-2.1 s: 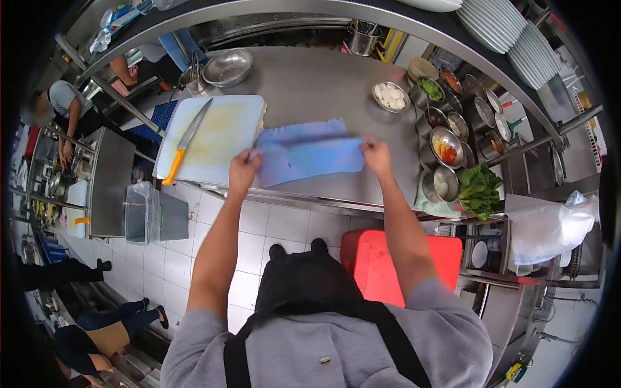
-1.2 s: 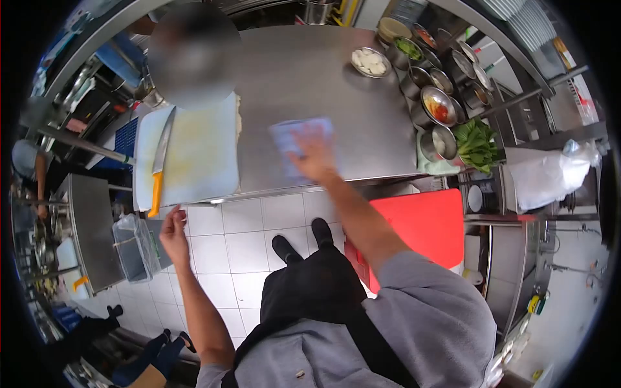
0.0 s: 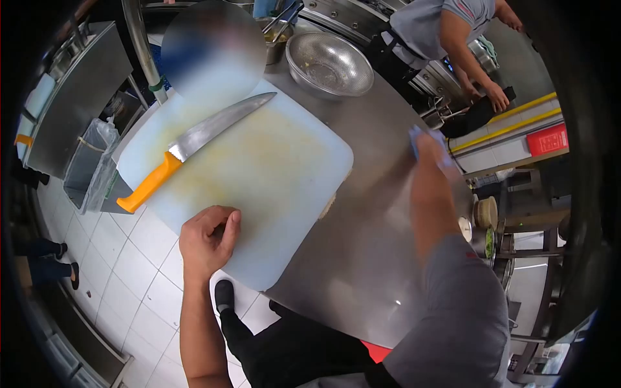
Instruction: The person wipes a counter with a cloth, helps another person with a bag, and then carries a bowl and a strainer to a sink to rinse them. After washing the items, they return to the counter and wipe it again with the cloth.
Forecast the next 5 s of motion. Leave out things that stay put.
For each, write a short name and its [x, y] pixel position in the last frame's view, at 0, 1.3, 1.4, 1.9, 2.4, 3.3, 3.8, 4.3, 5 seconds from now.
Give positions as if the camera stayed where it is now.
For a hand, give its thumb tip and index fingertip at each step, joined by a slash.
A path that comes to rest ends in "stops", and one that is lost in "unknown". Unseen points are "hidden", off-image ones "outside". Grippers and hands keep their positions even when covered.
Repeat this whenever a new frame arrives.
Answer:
blue cloth: [429, 145] [132, 328] [128, 297] [374, 190] [274, 219] [425, 346] [386, 204] [398, 161] [305, 69]
chef's knife with orange handle: [192, 144] [142, 290] [123, 307] hidden hidden hidden hidden hidden hidden
perforated steel strainer bowl: [329, 65] [329, 65] [329, 65] [329, 65] [329, 65] [329, 65] [329, 65] [330, 60] [132, 252]
left hand: [233, 210]/[232, 215] [117, 351]/[123, 342] [94, 347]/[101, 337] unknown
right hand: [412, 127]/[423, 137] [106, 317]/[127, 314] [106, 272]/[131, 275] [407, 157]/[384, 165] [311, 181]/[301, 191] [473, 365]/[478, 339] [372, 209]/[396, 202] [385, 155]/[401, 146] [304, 72]/[300, 59]

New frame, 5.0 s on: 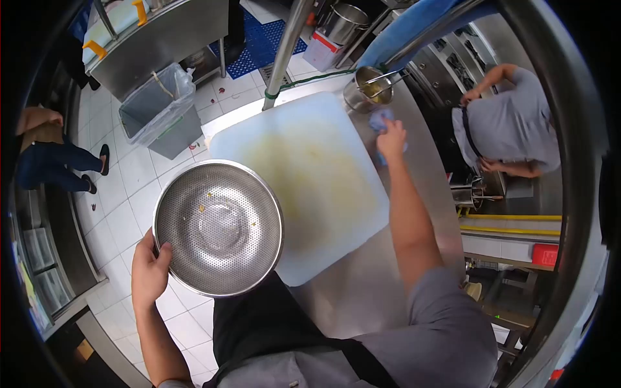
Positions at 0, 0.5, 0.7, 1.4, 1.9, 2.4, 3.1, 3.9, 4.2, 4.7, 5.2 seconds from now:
blue cloth: [385, 126] [390, 188] [372, 256] [434, 179] [387, 237] [361, 265] [185, 208] [307, 253] [340, 274] [351, 241] [320, 213]
perforated steel strainer bowl: [218, 228] [239, 260] [221, 266] [218, 232] [164, 244] [101, 270] [70, 198] [86, 202] [83, 221] [108, 272] [185, 350]
left hand: [168, 241]/[170, 223] [175, 259]/[180, 246] [161, 256]/[167, 243] [172, 244]/[174, 230] [130, 257]/[134, 246] [89, 283]/[91, 276] [68, 236]/[71, 228] [73, 219]/[77, 209] [74, 232]/[78, 223] [100, 270]/[104, 262] [165, 312]/[172, 304]
right hand: [383, 129]/[385, 115] [395, 190]/[386, 184] [379, 267]/[372, 263] [431, 172]/[437, 168] [386, 243]/[387, 230] [370, 277]/[379, 261] [200, 214]/[182, 204] [303, 280]/[310, 264] [330, 279]/[341, 265] [320, 282]/[336, 268] [237, 356]/[238, 352]

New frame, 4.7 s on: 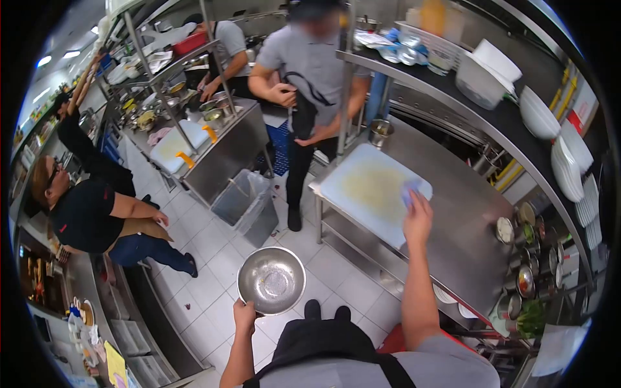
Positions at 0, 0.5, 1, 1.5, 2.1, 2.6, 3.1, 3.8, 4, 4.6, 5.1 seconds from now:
blue cloth: [412, 191] [393, 187] stops
perforated steel strainer bowl: [272, 280] [348, 314] [440, 247] [449, 225] stops
small black bag: [304, 109] [304, 109] [304, 109] [304, 109] [346, 180] [354, 188] [356, 189] stops
left hand: [253, 297]/[254, 292] [321, 305]/[323, 300] [423, 248]/[419, 244] [403, 241]/[404, 239] [355, 205]/[340, 197] [363, 217]/[361, 214] [354, 201]/[345, 203] [352, 189]/[347, 175] [348, 186]/[338, 171] [347, 190]/[332, 177] [349, 193]/[335, 179]
right hand: [409, 207]/[411, 194] [379, 355]/[377, 354] [380, 368]/[378, 367] [384, 303]/[386, 311] [355, 186]/[351, 181] [333, 157]/[331, 153] [355, 176]/[357, 171] [364, 171]/[356, 166] [363, 167]/[353, 165] [348, 167]/[349, 168] [347, 175]/[349, 175]

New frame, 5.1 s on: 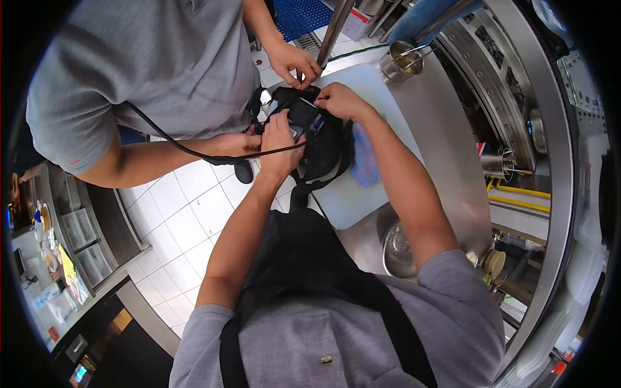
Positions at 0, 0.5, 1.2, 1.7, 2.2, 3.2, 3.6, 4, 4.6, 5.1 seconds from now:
small black bag: [315, 138] [315, 135] [319, 121] [317, 123] [320, 123] [313, 106] stops
small black and silver camera: [303, 117] [297, 113] hidden hidden hidden hidden [320, 144] [320, 144] [347, 110] [348, 107]
left hand: [302, 134]/[287, 107] [304, 126]/[284, 104] [309, 95]/[288, 84] [318, 106]/[299, 106] [323, 106]/[318, 114] [286, 151]/[287, 152] [281, 156]/[288, 153] [295, 152]/[311, 139] [327, 101]/[353, 105] [334, 100]/[361, 121]
right hand: [314, 103]/[319, 102] [324, 87]/[322, 81] [342, 122]/[347, 114] [339, 133]/[332, 106] [342, 147]/[337, 126] [308, 230]/[308, 225] [309, 261]/[311, 254] [344, 230]/[359, 215] [338, 124]/[370, 119] [337, 121]/[373, 119]

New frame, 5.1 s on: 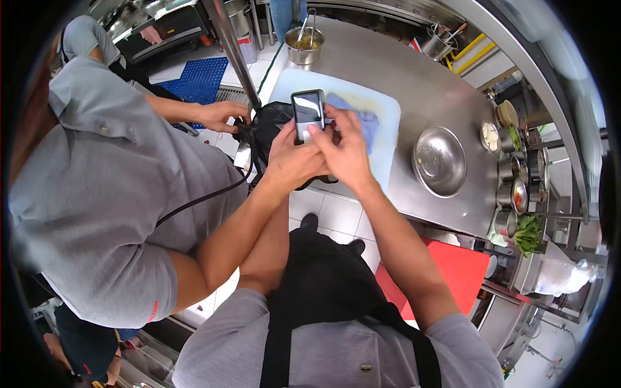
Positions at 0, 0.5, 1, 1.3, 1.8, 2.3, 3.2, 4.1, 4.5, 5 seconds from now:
perforated steel strainer bowl: [440, 162] [440, 162] [440, 162] [440, 162] [440, 162] [440, 162] [440, 162] [440, 162] [440, 162] [435, 125]
small black and silver camera: [309, 114] [300, 118] [303, 118] [311, 121] [317, 127] [320, 127] [323, 126] [289, 137] hidden hidden
left hand: [291, 118]/[323, 114] [297, 113]/[329, 114] [294, 110]/[324, 115] [296, 111]/[334, 118] [292, 116]/[337, 127] [294, 116]/[338, 128] [298, 118]/[339, 124] [393, 177]/[400, 175] [423, 170]/[409, 154] [411, 127]/[406, 122]
right hand: [309, 130]/[330, 105] [317, 136]/[336, 108] [325, 136]/[337, 108] [329, 137]/[340, 110] [337, 145]/[348, 117] [339, 145]/[349, 117] [335, 148]/[348, 120] [422, 236]/[426, 223] [448, 265]/[447, 257] [459, 248]/[456, 244]

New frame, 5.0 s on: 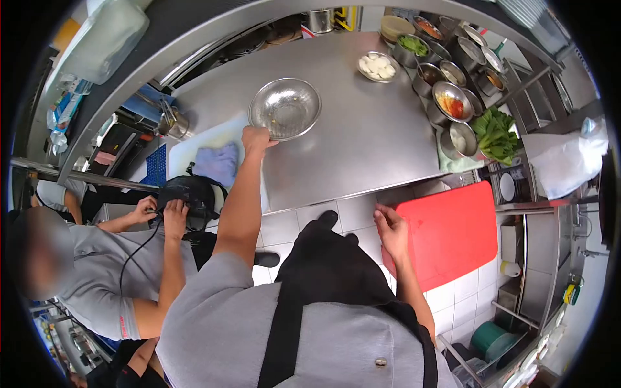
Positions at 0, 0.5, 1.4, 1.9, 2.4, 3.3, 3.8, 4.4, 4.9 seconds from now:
perforated steel strainer bowl: [285, 109] [247, 87] [261, 86] [405, 174] [470, 288] [535, 265] [537, 212] [528, 149] [527, 84]
left hand: [265, 128]/[264, 126] [223, 97]/[223, 103] [252, 109]/[249, 103] [378, 175]/[381, 170] [459, 286]/[459, 283] [530, 262]/[528, 259] unknown
right hand: [378, 211]/[378, 207] [357, 200]/[358, 196] [368, 216]/[369, 213] [385, 329]/[377, 335] [432, 358]/[427, 360] [459, 337]/[460, 333] unknown

